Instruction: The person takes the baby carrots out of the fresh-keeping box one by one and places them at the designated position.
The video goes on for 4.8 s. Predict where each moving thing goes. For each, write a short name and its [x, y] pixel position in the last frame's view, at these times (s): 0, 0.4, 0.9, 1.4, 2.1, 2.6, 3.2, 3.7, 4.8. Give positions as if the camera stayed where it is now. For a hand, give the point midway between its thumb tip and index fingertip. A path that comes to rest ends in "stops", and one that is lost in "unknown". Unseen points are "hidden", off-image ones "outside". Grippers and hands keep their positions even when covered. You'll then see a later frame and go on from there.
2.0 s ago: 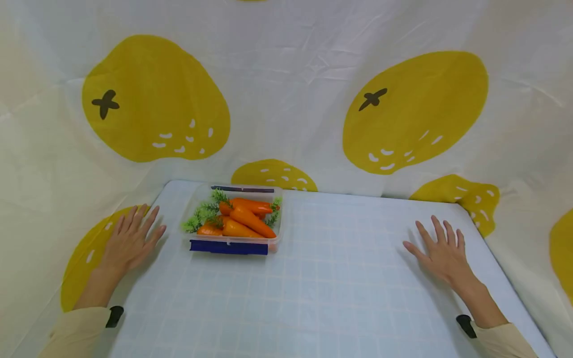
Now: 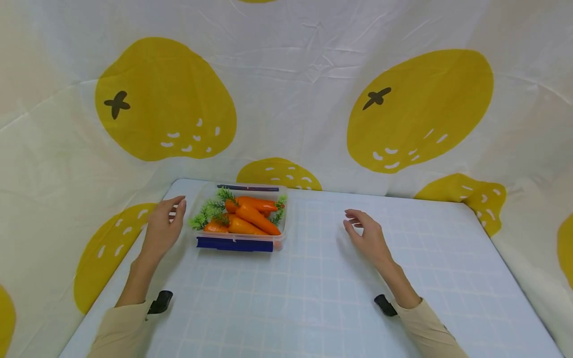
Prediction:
clear plastic box with blue clips: [239, 217] [239, 217] [239, 217] [243, 217] [260, 219] [271, 221] [276, 226] [279, 231] [280, 231]
left hand: [180, 201] [189, 203] [187, 206] [191, 209] [206, 212] [219, 215] [225, 219] [227, 224] [235, 211]
right hand: [345, 219] [321, 218] [294, 221] [290, 222] [307, 222] [320, 226] [327, 234] [331, 238] [307, 224]

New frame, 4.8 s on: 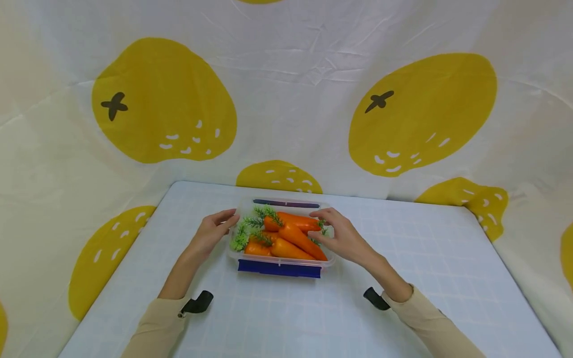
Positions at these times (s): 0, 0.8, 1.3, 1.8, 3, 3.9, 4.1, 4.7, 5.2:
orange carrot with green top: [301, 240] [298, 239] [305, 230] [325, 216] [362, 236] [354, 240] [355, 240] [364, 244] [364, 244]
right hand: [309, 228] [287, 234] [298, 223] [322, 204] [364, 224] [357, 231] [360, 231] [366, 222] [344, 211]

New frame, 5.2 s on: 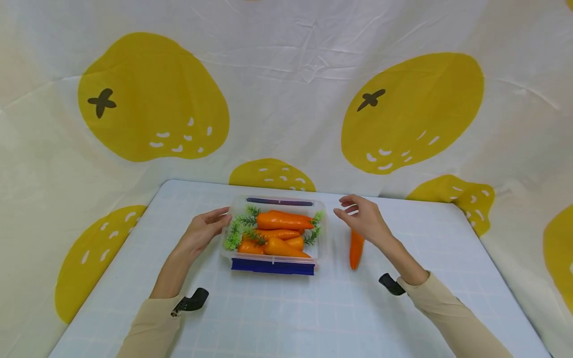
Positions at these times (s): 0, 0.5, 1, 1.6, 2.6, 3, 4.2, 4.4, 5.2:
orange carrot with green top: [283, 221] [283, 221] [283, 221] [281, 220] [305, 203] [337, 199] [390, 230] [392, 237] [385, 243]
right hand: [338, 209] [304, 211] [283, 219] [280, 223] [308, 211] [334, 204] [391, 232] [393, 239] [386, 247]

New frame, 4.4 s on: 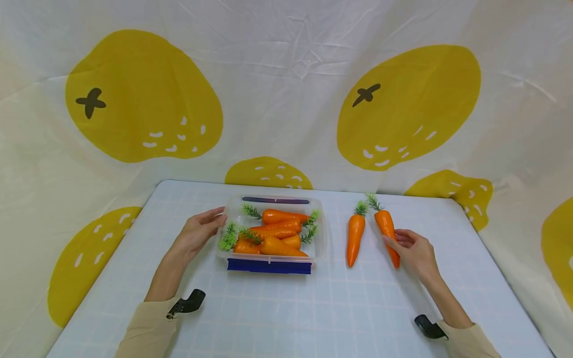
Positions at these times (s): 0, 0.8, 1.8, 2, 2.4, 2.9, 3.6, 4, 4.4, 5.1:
light orange carrot with green top: [280, 249] [280, 249] [280, 249] [280, 249] [280, 249] [280, 249] [280, 249] [278, 246] [290, 238] [315, 213]
right hand: [391, 237] [384, 245] [363, 216] [347, 214] [321, 216] [289, 231] [275, 248] [275, 248] [282, 236] [315, 204]

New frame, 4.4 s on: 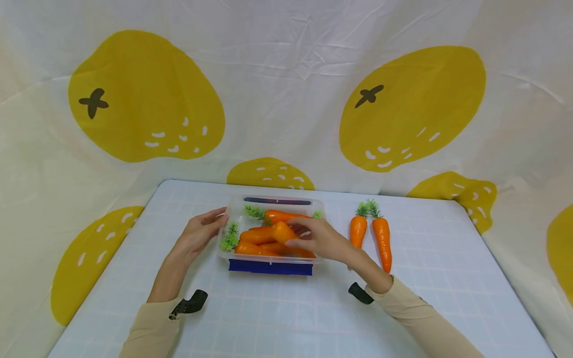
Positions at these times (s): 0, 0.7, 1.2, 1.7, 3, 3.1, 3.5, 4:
light orange carrot with green top: [291, 239] [318, 215] [344, 209] [371, 219] [406, 245] [406, 247] [404, 250] [403, 252]
right hand: [283, 237] [316, 205] [344, 196] [375, 206] [409, 235] [409, 237] stops

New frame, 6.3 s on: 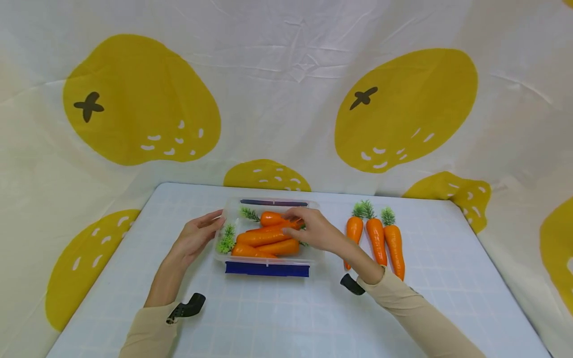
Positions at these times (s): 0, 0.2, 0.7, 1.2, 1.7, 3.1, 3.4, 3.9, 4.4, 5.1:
thick orange carrot with bushy green top: [251, 253] [251, 253] [251, 253] [251, 253] [248, 250] [270, 233] [279, 225] [309, 204] [342, 199] [383, 213]
right hand: [280, 227] [270, 232] [255, 245] [247, 251] [239, 253] [262, 227] [275, 215] [309, 188] [348, 181] [392, 195]

